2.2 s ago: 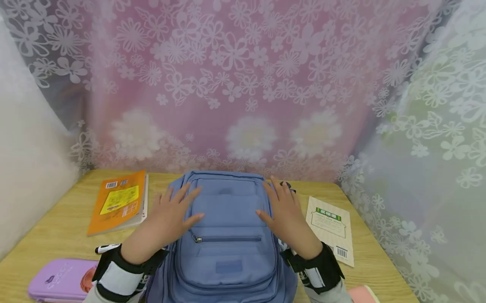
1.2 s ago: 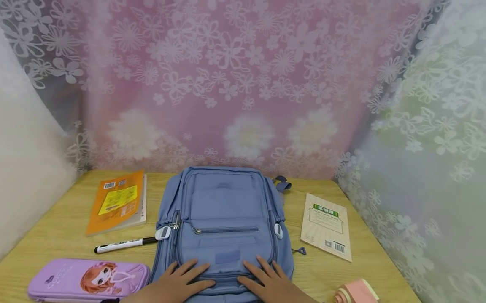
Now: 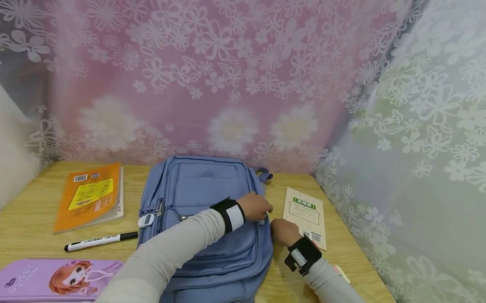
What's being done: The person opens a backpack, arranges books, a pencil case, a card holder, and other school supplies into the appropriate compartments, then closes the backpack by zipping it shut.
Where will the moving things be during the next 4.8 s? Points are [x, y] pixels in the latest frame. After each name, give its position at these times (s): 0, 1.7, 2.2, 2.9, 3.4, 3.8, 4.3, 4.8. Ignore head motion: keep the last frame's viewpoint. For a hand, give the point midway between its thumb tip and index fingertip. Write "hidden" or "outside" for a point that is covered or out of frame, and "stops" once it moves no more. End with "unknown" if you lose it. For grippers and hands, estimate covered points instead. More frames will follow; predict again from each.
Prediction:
left hand: [270, 214] [271, 222] [258, 221] [216, 302] unknown

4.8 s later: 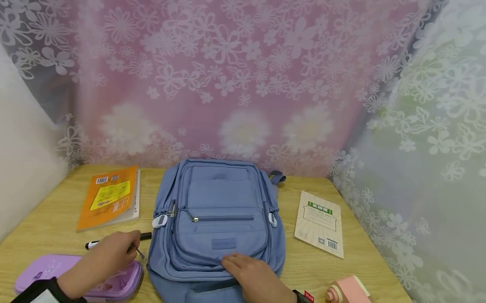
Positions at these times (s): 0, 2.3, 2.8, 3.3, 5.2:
orange book: [111, 198] [115, 196] [124, 200] [141, 210] hidden
left hand: [142, 250] [110, 205] unknown
right hand: [233, 269] [238, 219] [237, 219] [232, 214] [228, 215]

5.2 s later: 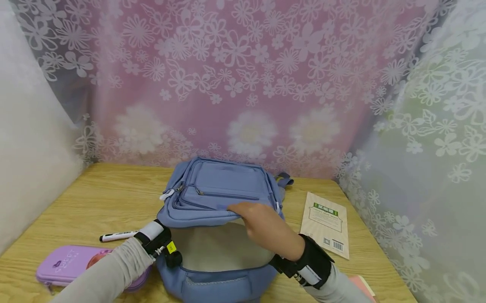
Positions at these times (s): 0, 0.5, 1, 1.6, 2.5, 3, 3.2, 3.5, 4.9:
blue backpack: [221, 226] [221, 227] [223, 225] [223, 225] [223, 226] [223, 226] [223, 225] [223, 225] [226, 217]
cream book with green title: [325, 223] [325, 223] [325, 223] [325, 223] hidden hidden hidden [317, 217] [245, 279]
right hand: [236, 212] [237, 212] [237, 219] [239, 227] unknown

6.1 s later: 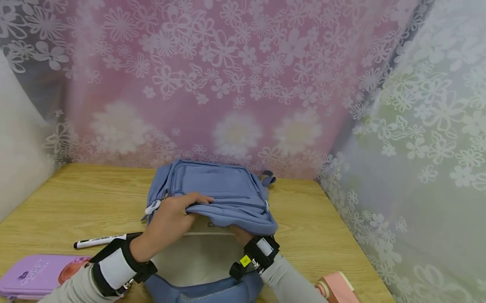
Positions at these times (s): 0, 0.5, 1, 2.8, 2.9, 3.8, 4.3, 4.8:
left hand: [207, 206] [207, 208] [205, 208] [143, 227] [142, 228] [138, 274] unknown

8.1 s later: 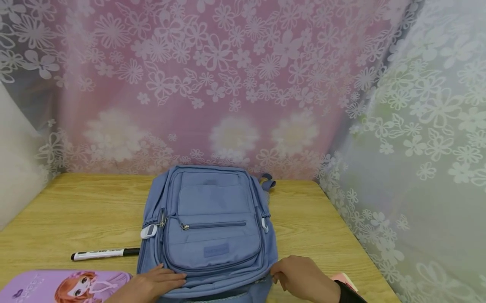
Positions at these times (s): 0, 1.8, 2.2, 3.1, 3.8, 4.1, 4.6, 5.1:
left hand: [189, 294] [180, 293] [152, 234] [158, 196] [161, 204] [159, 204] [158, 206] [163, 211]
right hand: [280, 279] [269, 204] [201, 205] [156, 229] [157, 265] [162, 281] [169, 285] [165, 274]

